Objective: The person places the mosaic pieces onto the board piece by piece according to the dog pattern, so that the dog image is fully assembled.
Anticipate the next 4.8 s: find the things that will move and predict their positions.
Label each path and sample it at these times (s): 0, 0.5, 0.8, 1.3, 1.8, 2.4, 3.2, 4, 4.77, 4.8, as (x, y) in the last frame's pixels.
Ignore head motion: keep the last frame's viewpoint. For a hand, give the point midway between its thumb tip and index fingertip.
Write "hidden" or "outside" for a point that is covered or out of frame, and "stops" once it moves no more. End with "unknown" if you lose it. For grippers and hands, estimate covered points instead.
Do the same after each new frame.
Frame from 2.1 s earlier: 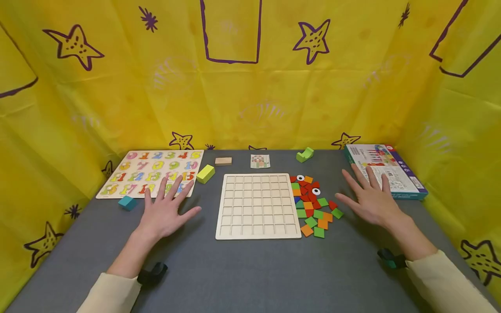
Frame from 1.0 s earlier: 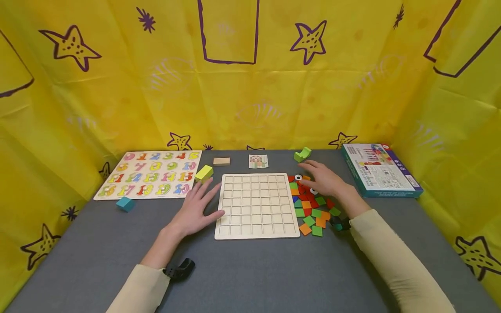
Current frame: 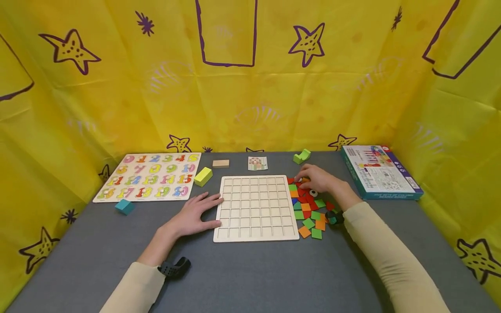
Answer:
red quarter-circle tile: (300, 183) (298, 182) (288, 179) (267, 177) (250, 178) (236, 182) stops
right hand: (296, 186) (296, 184) (286, 180) (263, 178) (247, 178) (232, 180) (231, 183) (280, 171) (300, 182) (301, 182)

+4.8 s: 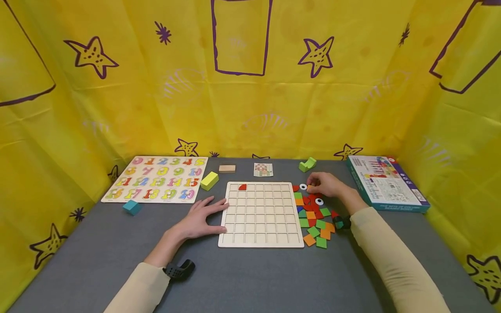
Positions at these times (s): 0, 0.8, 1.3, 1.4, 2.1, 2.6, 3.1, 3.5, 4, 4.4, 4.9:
orange square tile: (311, 188) (290, 180) (263, 183) (259, 185) (251, 186) stops
right hand: (306, 189) (286, 176) (258, 181) (254, 183) (246, 185) (247, 185) (267, 179) (286, 178) (300, 183) (295, 187) (293, 189)

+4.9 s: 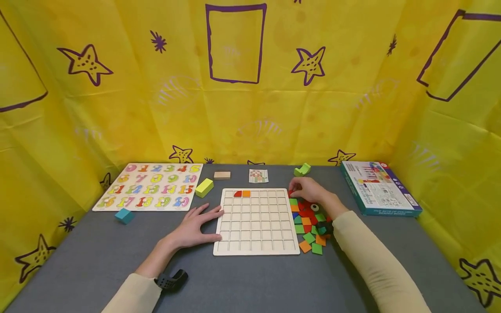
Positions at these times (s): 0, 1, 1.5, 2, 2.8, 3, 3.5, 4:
red quarter-circle tile: (291, 192) (271, 192) (259, 191) (255, 193) stops
right hand: (288, 194) (266, 188) (253, 190) (248, 191) (258, 190) (268, 189) (292, 189) (304, 193)

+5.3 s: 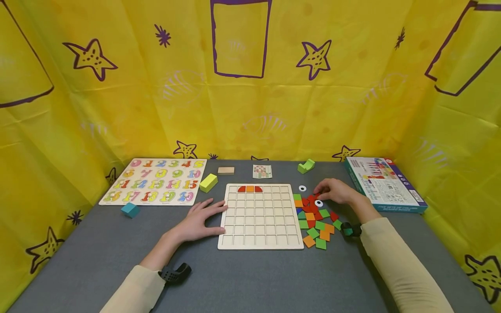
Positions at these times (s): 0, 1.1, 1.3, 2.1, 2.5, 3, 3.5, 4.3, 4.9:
red quarter-circle tile: (317, 196) (315, 192) (312, 191) (278, 188) (258, 188) (238, 193) (232, 195) stops
right hand: (315, 197) (313, 194) (310, 192) (276, 188) (254, 189) (234, 192) (227, 194) (228, 195) (253, 187)

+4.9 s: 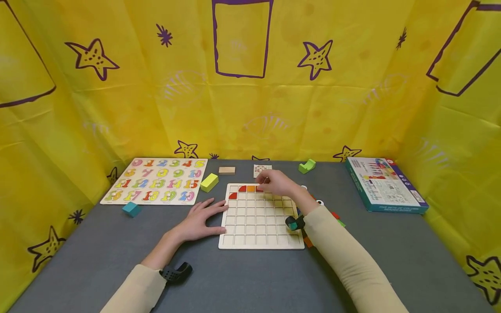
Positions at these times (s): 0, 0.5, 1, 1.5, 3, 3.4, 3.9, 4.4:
green square tile: (298, 197) (298, 197) (298, 197) (298, 197) (289, 193) (265, 195) (238, 198) (232, 202)
right hand: (254, 187) (277, 186) (291, 189) (302, 194) (288, 191) (262, 193) (235, 197) (229, 201)

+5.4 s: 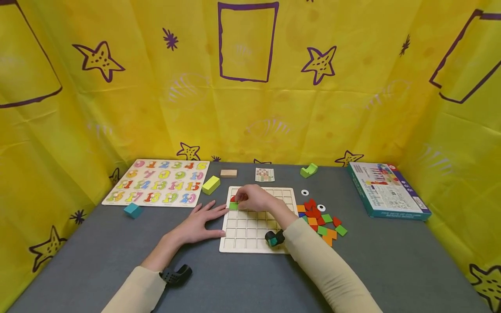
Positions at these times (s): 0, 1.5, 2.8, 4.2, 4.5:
right hand: (234, 206) (298, 202) (300, 207) (303, 203) (298, 199)

